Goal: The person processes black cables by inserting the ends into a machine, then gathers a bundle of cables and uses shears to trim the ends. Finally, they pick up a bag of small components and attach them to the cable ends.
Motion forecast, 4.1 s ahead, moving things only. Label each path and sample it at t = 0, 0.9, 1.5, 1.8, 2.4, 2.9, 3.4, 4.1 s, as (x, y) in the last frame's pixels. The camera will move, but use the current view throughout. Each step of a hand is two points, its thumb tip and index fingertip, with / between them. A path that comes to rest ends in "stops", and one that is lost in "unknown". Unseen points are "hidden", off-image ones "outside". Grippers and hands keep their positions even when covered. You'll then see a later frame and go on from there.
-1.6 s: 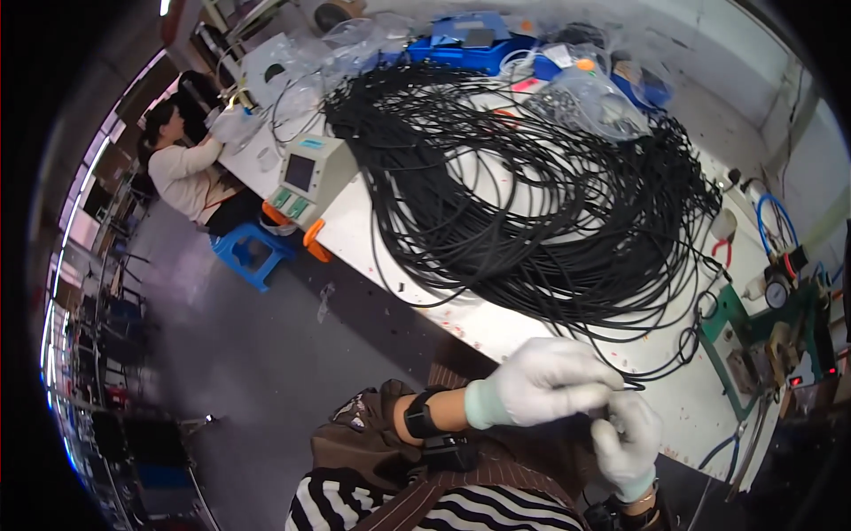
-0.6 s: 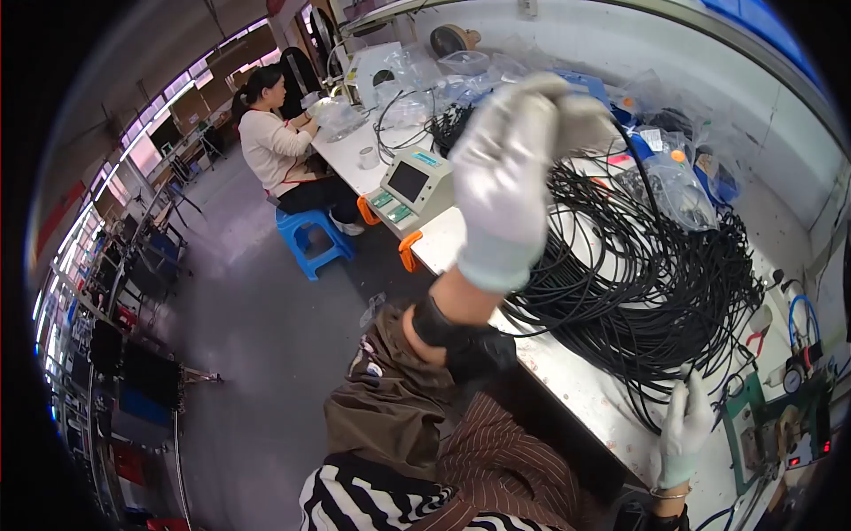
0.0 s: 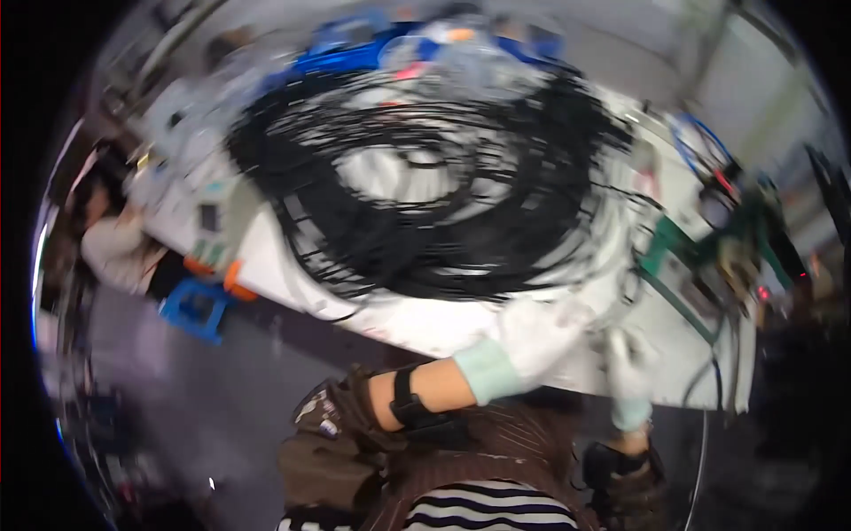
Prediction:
black cable: (601, 323) (630, 301) (604, 361) (583, 378) (630, 356) (640, 340) (646, 320) (647, 322)
left hand: (572, 346)/(577, 319) (599, 365)/(590, 345) (591, 387)/(569, 375) (580, 380)/(562, 364) (569, 358)/(573, 359) (545, 348)/(554, 349) (543, 353)/(554, 353) (541, 361)/(552, 356)
right hand: (613, 333)/(607, 330) (704, 303)/(683, 281) (621, 352)/(614, 355) (596, 373)/(582, 387) (702, 350)/(688, 354) (708, 325)/(688, 338) (696, 326)/(680, 338) (694, 328)/(680, 339)

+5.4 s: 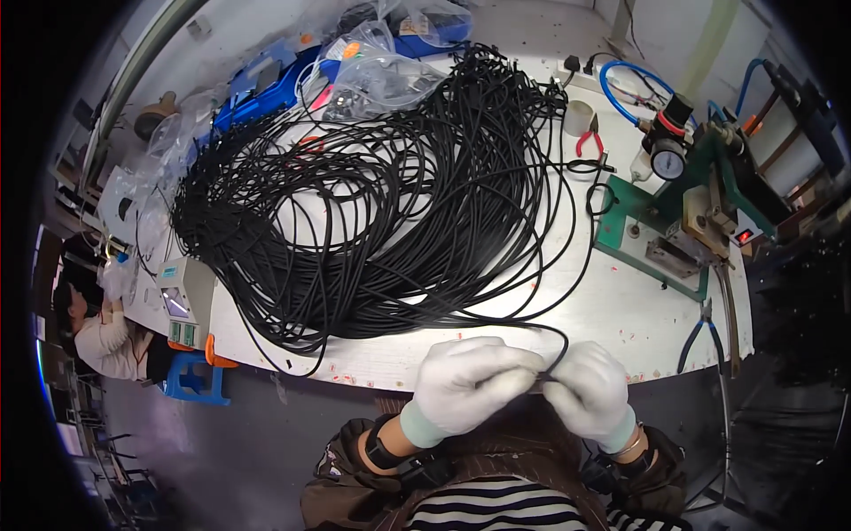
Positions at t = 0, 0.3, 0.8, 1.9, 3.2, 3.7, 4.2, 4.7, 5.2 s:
black cable: (556, 333) (539, 350) (536, 318) hidden hidden hidden hidden hidden hidden
black cable: (586, 263) (586, 263) (586, 263) (505, 370) (569, 340) (586, 356) (583, 363) (592, 368) (595, 365)
left hand: (522, 373)/(539, 347) (486, 386)/(497, 370) (171, 215)/(174, 202) (477, 377)/(496, 352) (545, 391)/(559, 381) (469, 355)/(485, 339) (473, 357)/(490, 346) (480, 362)/(494, 351) (493, 365)/(499, 354)
right hand: (551, 383)/(556, 376) (530, 420)/(526, 417) (583, 341)/(577, 310) (530, 379)/(531, 366) (675, 332)/(655, 349) (666, 279)/(663, 301) (668, 278)/(661, 302) (674, 287)/(663, 300) (675, 276)/(663, 290)

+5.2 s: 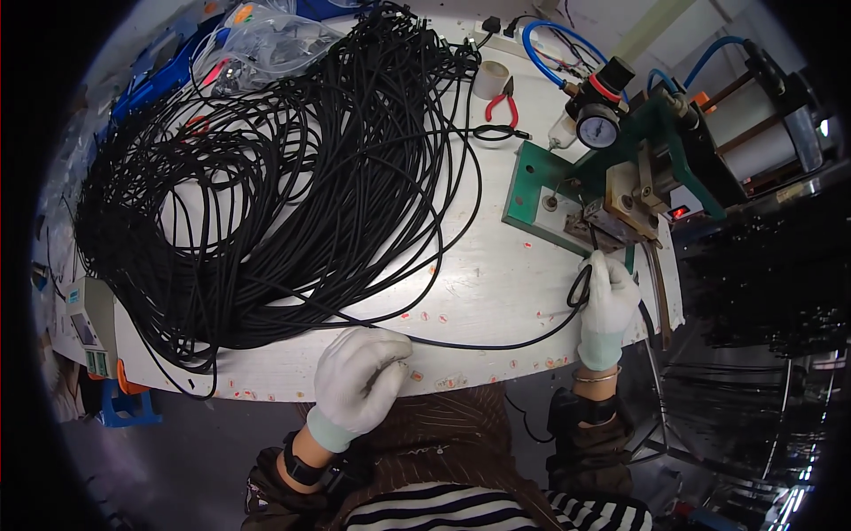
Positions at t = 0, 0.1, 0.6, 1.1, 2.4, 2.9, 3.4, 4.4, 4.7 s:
black cable: (512, 346) (512, 338) (355, 381) (169, 436) hidden hidden hidden hidden hidden
bunch of black cables: hidden hidden hidden hidden hidden (88, 264) (122, 216) (70, 274) (89, 290)
left hand: (397, 365)/(402, 353) (398, 361)/(405, 349) (414, 429)/(426, 396) (90, 397)/(91, 390) unknown
right hand: (598, 252)/(584, 266) (595, 246)/(583, 259) (430, 420)/(427, 409) (284, 447)/(279, 434) (157, 257)/(201, 248) (176, 191)/(189, 168) (129, 179)/(139, 174) (55, 257)/(62, 258) (165, 176)/(177, 144)

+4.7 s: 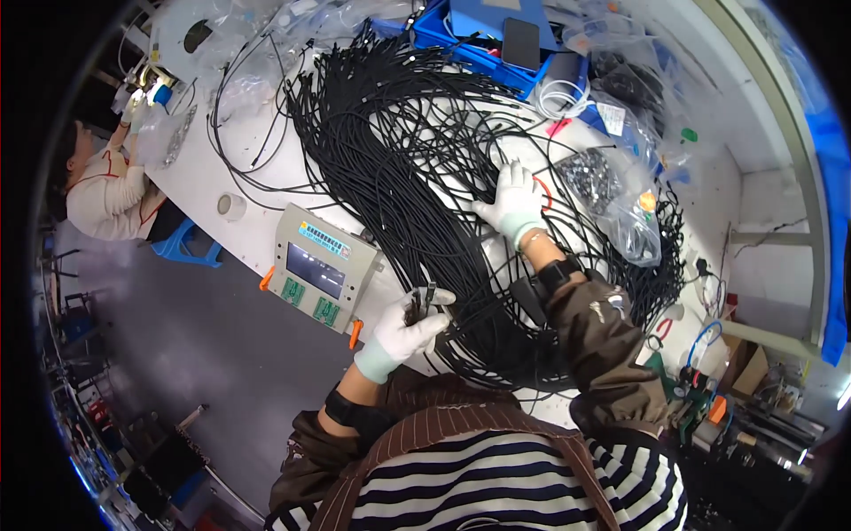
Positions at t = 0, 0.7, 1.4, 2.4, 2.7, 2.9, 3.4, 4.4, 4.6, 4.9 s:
bunch of black cables: (425, 305) (458, 286) (465, 329) (457, 323) (447, 307) (432, 307) (457, 311) (500, 352) stops
left hand: (444, 313)/(450, 307) (474, 265)/(478, 267) (475, 347)/(482, 337) (452, 280)/(467, 302) (452, 283)/(458, 301) (439, 278)/(446, 292) (461, 277)/(473, 289) (511, 365)/(516, 332) (501, 360)/(501, 334) (500, 360)/(500, 333)
right hand: (481, 193)/(503, 173) (479, 326)/(491, 310) (573, 241)/(513, 224) (571, 292)/(552, 349) (592, 310)/(579, 346) (695, 283)/(671, 317) (541, 326)/(522, 374) (526, 314)/(505, 303) (602, 318)/(570, 327) (522, 336)/(500, 328)

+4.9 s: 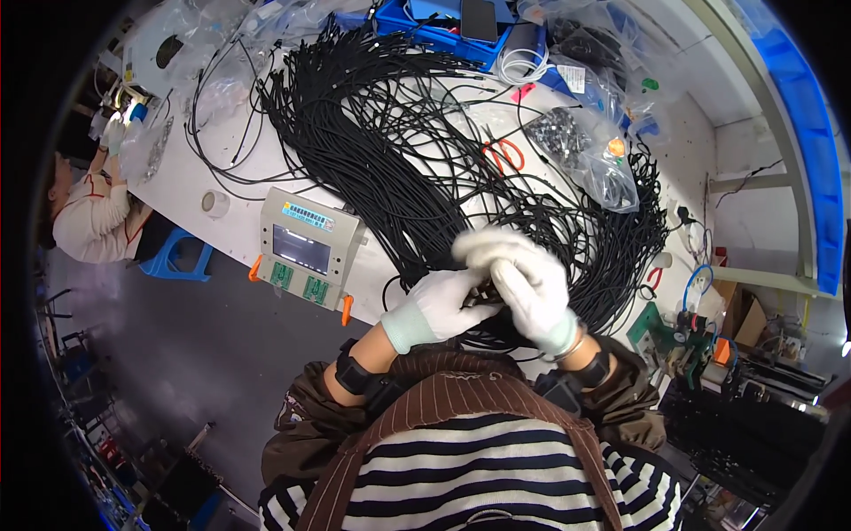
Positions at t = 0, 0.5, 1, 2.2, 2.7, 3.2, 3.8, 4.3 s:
bunch of black cables: (484, 289) (438, 249) (428, 231) (399, 252) (349, 330) (357, 327) (350, 295) (355, 281)
left hand: (488, 310)/(485, 284) (463, 262)/(453, 249) (453, 241)/(448, 229) (348, 205)/(413, 179) (315, 294)/(338, 311) (364, 313)/(378, 309) (355, 281)/(368, 292) (344, 257)/(362, 261)
right hand: (502, 262)/(480, 261) (474, 212)/(471, 214) (508, 111)/(514, 109) (406, 298)/(408, 291) (473, 332)/(472, 327) (398, 305)/(409, 304) (410, 228)/(413, 218) (455, 273)/(465, 281)

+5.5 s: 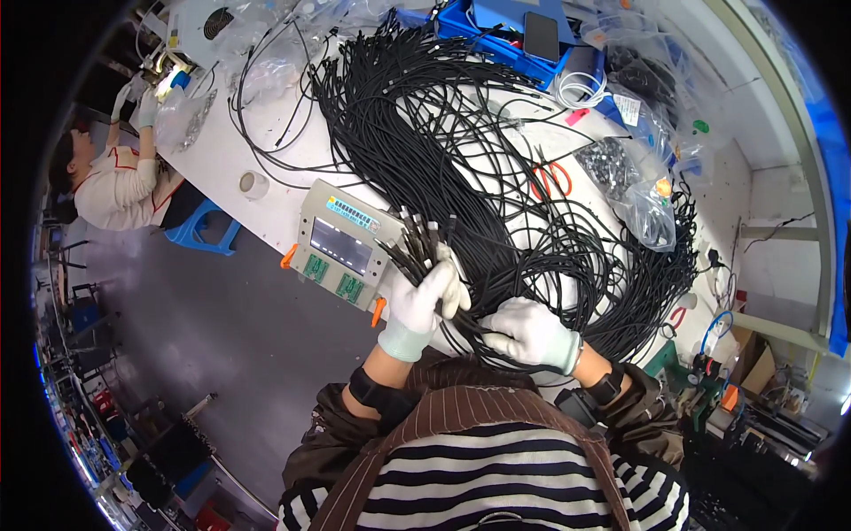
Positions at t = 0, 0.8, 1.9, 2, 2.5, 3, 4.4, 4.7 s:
bunch of black cables: (433, 281) (471, 319) (425, 261) (436, 251) (420, 260) (435, 274) (445, 260) (423, 257)
left hand: (442, 263)/(451, 248) (479, 334)/(485, 322) (432, 250)/(449, 241) (444, 244)/(458, 235) (420, 241)/(440, 232) (459, 277)/(460, 283) (465, 272)/(469, 251) (442, 263)/(445, 262)
right hand: (489, 336)/(487, 320) (553, 233)/(516, 225) (486, 222)/(488, 210) (499, 228)/(499, 223) (503, 339)/(514, 336) (497, 366)/(496, 368) (469, 265)/(464, 248) (489, 168)/(494, 168)

